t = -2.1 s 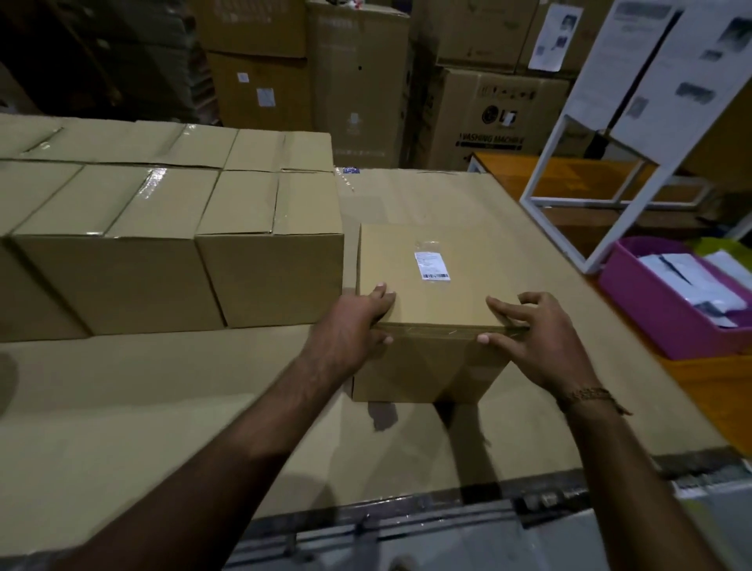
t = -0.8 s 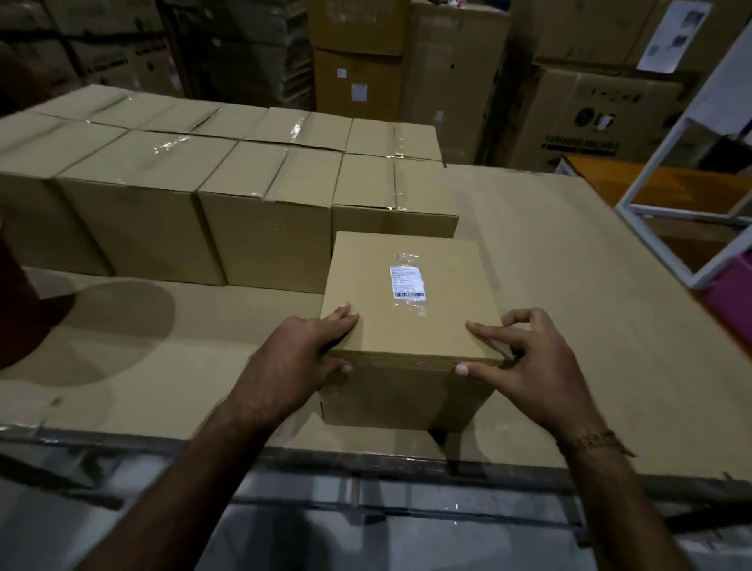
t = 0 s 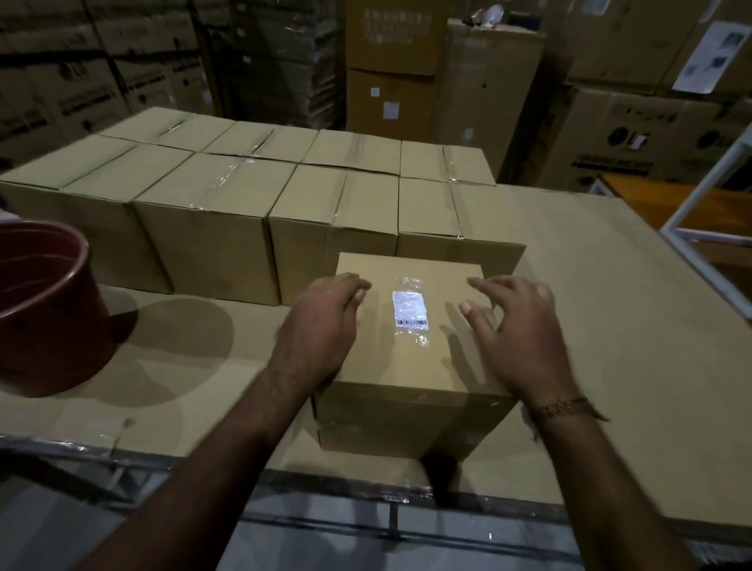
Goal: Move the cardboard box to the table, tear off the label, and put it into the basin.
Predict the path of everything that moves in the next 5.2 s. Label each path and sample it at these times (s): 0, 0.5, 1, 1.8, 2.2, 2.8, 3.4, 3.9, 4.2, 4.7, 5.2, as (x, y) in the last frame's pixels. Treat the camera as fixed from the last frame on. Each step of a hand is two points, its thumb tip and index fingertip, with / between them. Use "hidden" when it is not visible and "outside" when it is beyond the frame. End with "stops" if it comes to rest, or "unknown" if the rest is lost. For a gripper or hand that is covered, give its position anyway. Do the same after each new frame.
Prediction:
left hand: (356, 290)/(368, 282) (353, 292)/(371, 265) stops
right hand: (470, 300)/(474, 276) (441, 276)/(430, 283) (427, 278)/(420, 279) (427, 283)/(423, 273) (426, 282)/(421, 285) (420, 284)/(415, 283) (420, 289)/(411, 283) (417, 284)/(409, 281) (417, 282)/(408, 281) (407, 301)/(414, 260) (410, 332)/(417, 287)

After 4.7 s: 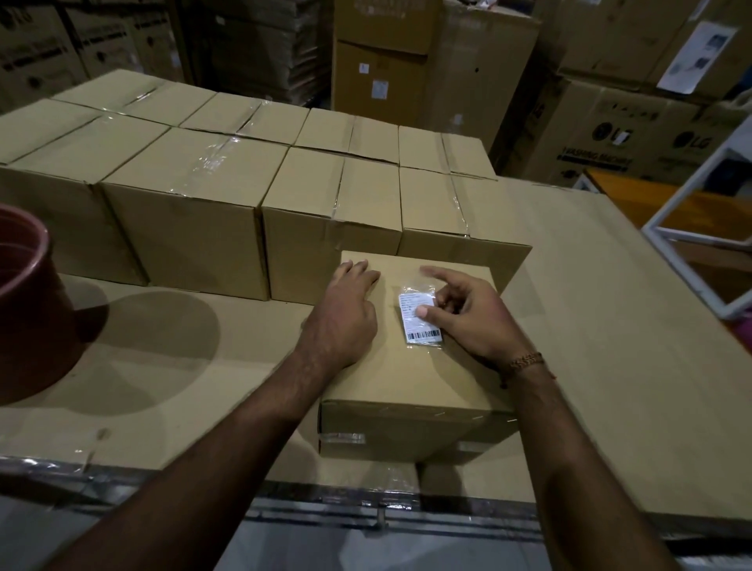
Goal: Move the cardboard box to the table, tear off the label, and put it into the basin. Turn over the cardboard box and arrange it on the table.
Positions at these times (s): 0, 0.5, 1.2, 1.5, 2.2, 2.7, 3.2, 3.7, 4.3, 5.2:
white barcode label with clear tape: (419, 318) (424, 314) (432, 311) (434, 305) (323, 288) (184, 302) outside outside hidden hidden
left hand: (362, 299)/(374, 266) (361, 299)/(374, 266) (361, 299)/(373, 265) (361, 300)/(374, 267) (248, 319)/(269, 301) (95, 346)/(105, 301) outside outside outside outside
right hand: (420, 309)/(427, 264) (425, 344)/(431, 294) (437, 326)/(435, 323) (439, 320)/(433, 309) (330, 301)/(326, 297) (187, 313)/(196, 300) outside outside outside/(14, 315) outside

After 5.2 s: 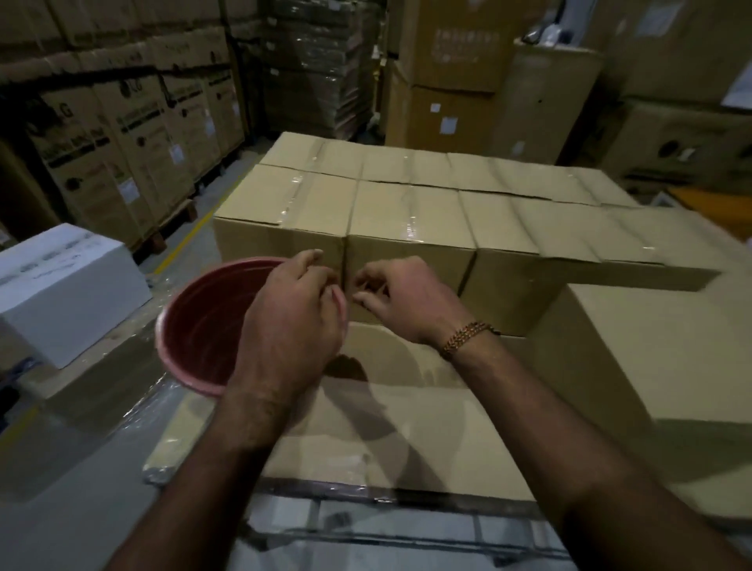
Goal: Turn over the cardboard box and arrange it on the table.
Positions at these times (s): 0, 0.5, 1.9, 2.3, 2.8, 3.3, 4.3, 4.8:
small brown cardboard box: (652, 377) (652, 377) (666, 355) (713, 375) (733, 385) outside (685, 287) (642, 250)
left hand: (321, 297)/(327, 283) (583, 352)/(580, 331) outside outside outside outside outside (705, 238)/(699, 232)
right hand: (356, 291)/(354, 284) (634, 351)/(627, 338) outside outside outside outside outside (749, 249)/outside

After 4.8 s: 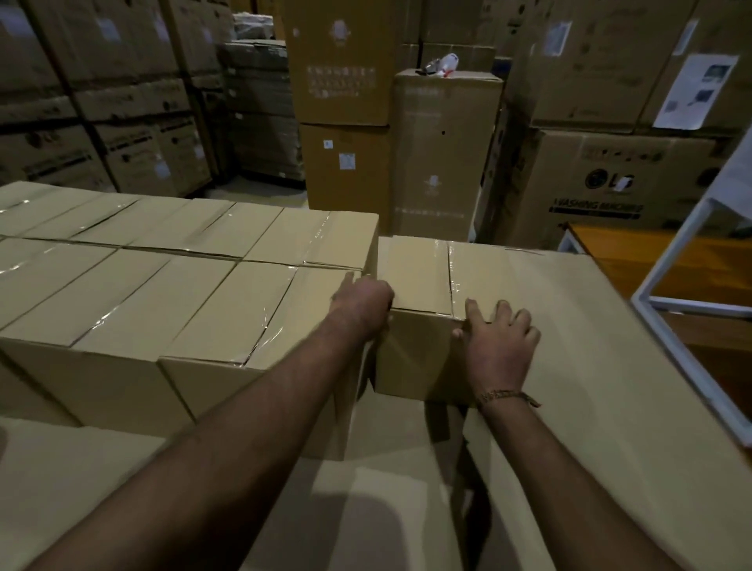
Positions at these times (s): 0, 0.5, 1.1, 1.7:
small brown cardboard box: (444, 312) (426, 288) (418, 279) (419, 277)
left hand: (388, 315)/(386, 306) (377, 293)/(351, 258) (372, 294)/(356, 264) (372, 291)/(356, 263)
right hand: (458, 331)/(477, 303) (443, 298)/(461, 272) (432, 287)/(450, 262) (429, 289)/(447, 264)

